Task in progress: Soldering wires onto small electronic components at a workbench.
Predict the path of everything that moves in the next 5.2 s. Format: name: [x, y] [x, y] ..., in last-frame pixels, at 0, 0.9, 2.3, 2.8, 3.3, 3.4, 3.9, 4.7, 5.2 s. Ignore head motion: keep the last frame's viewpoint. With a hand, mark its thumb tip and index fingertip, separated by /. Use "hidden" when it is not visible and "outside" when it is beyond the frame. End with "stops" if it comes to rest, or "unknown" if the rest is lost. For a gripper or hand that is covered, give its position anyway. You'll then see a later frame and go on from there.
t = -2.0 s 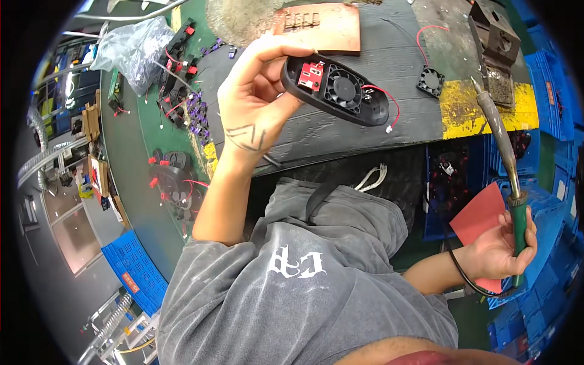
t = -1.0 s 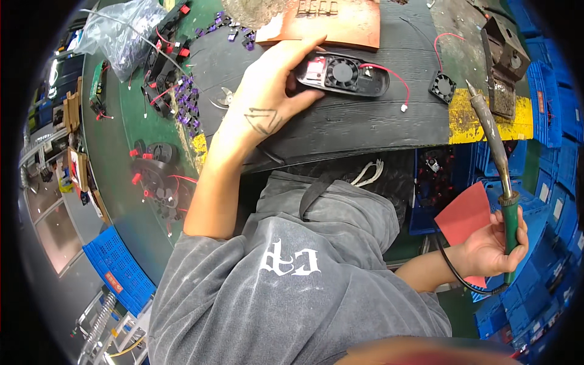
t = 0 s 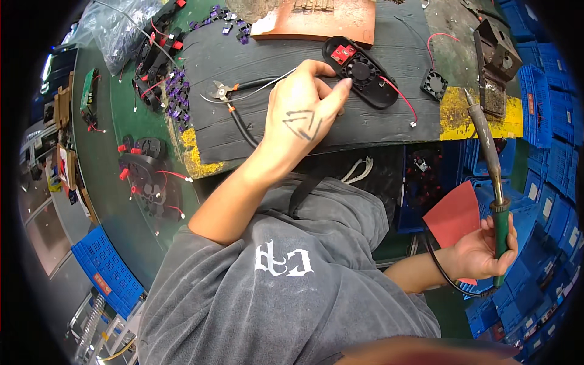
green-handled soldering iron: [495, 175] [494, 180] [493, 179] [491, 173] [485, 161] [485, 159] [476, 158] [453, 131] [448, 127]
black oval fan housing with red board: [360, 72] [387, 80] [359, 38] [343, 50] [337, 45] stops
silver solder wire: [177, 67] [177, 67] [177, 67] [177, 67] [179, 56] [178, 60] [187, 62] [225, 21] [222, 26]
left hand: [345, 85]/[328, 78] [368, 68]/[353, 70] [372, 18]/[360, 19] [361, 27]/[359, 22] [272, 79]/[269, 67] [270, 83]/[267, 71] [268, 69]/[271, 52] [321, 63]/[331, 46] [323, 62]/[334, 48]
right hand: [512, 257]/[510, 232] [509, 262]/[508, 238] [510, 262]/[508, 236] [512, 256]/[509, 230] [512, 243]/[508, 216] [514, 242]/[508, 215] [510, 244]/[505, 215] [512, 212]/[497, 177] [507, 206]/[490, 169]

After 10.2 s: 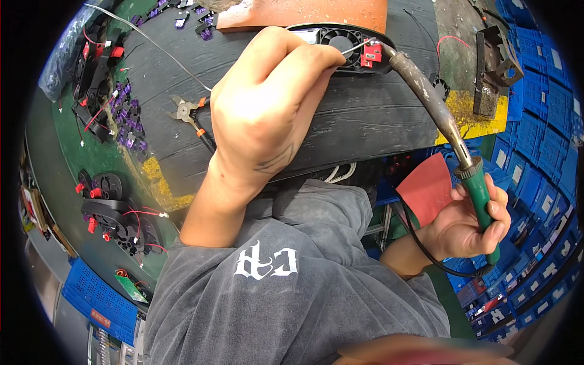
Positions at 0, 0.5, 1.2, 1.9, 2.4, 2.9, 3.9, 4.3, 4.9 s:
green-handled soldering iron: [458, 146] [459, 146] [463, 152] [455, 153] [456, 153] [453, 155] [454, 154] [458, 156] [462, 159]
left hand: [322, 61]/[333, 55] [317, 63]/[329, 53] [319, 69]/[328, 58] [326, 75]/[335, 65] [324, 76]/[333, 66] [326, 75]/[335, 65] [323, 72]/[331, 65] [323, 73]/[329, 64] [323, 77]/[332, 67]
right hand: [502, 231]/[488, 204] [501, 232]/[493, 201] [503, 241]/[494, 212] [498, 240]/[487, 212] [497, 239]/[488, 210] [496, 239]/[487, 212] [496, 240]/[487, 213] [497, 241]/[489, 214] [500, 245]/[491, 219]

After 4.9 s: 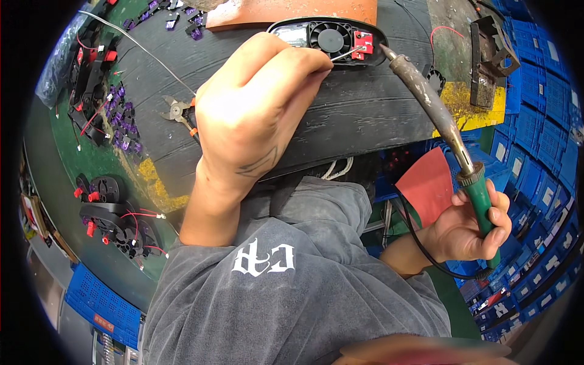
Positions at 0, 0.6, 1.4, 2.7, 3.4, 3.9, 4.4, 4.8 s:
green-handled soldering iron: [460, 151] [451, 149] [451, 151] [447, 146] [450, 146] stops
left hand: [314, 71]/[322, 60] [312, 72]/[320, 61] [313, 72]/[321, 61] [317, 67]/[323, 57] [317, 66]/[324, 58] [320, 64]/[328, 56] [316, 63]/[323, 52] [307, 50]/[315, 36]

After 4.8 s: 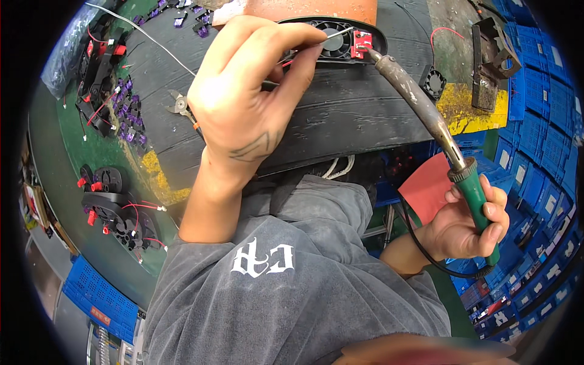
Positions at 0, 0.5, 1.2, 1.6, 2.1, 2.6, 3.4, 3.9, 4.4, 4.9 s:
green-handled soldering iron: [451, 149] [464, 160] [468, 172] [479, 176] [476, 171] [472, 172] [472, 149] [473, 149] [468, 162] [477, 191]
black oval fan housing with red board: [332, 43] [332, 43] [341, 43] [445, 177] hidden outside hidden hidden hidden hidden
black oval fan housing with red board: [106, 204] [106, 204] [106, 204] [106, 204] [106, 204] [106, 204] [106, 204] [98, 202] [144, 136] [340, 60]
silver solder wire: [176, 59] [144, 100] [138, 85] stops
left hand: [308, 48]/[315, 34] [297, 79]/[299, 55] [313, 59]/[350, 10] [385, 189]/[472, 107] unknown
right hand: [499, 233]/[487, 205] [496, 239]/[493, 215] [485, 245]/[485, 224] [485, 243]/[487, 220] [487, 239]/[486, 215] [487, 244]/[486, 219] [495, 222]/[488, 188] [495, 223]/[488, 186] [487, 232]/[486, 207] [481, 256]/[484, 231]

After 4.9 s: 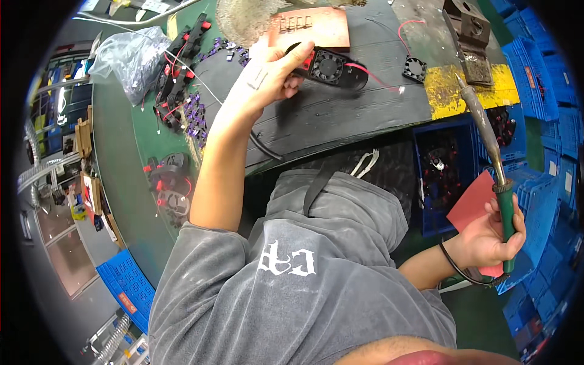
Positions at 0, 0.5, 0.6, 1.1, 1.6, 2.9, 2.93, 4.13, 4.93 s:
green-handled soldering iron: [496, 164] [489, 158] [488, 159] [486, 161] [483, 157] [475, 138] [474, 137] [456, 128] [441, 111]
black oval fan housing with red board: [328, 67] [310, 66] [307, 66] [340, 84] [349, 71] [335, 52] stops
silver solder wire: [205, 87] [205, 87] [205, 87] [205, 87] [205, 87] [203, 78] [201, 79] [239, 50] [240, 56]
left hand: [310, 43]/[306, 69] [310, 47]/[312, 46] [321, 42]/[321, 41] [366, 98]/[349, 75] [353, 79]/[355, 52] [253, 96]/[251, 85] [252, 99]/[250, 89] [317, 74]/[323, 57] [318, 75]/[324, 59]
right hand: [519, 242]/[516, 209] [517, 233]/[512, 204] [517, 232]/[512, 205] [516, 237]/[510, 209] [518, 232]/[511, 204] [520, 209]/[508, 181] [521, 208]/[509, 180] [516, 207]/[497, 171] [504, 175]/[480, 144]

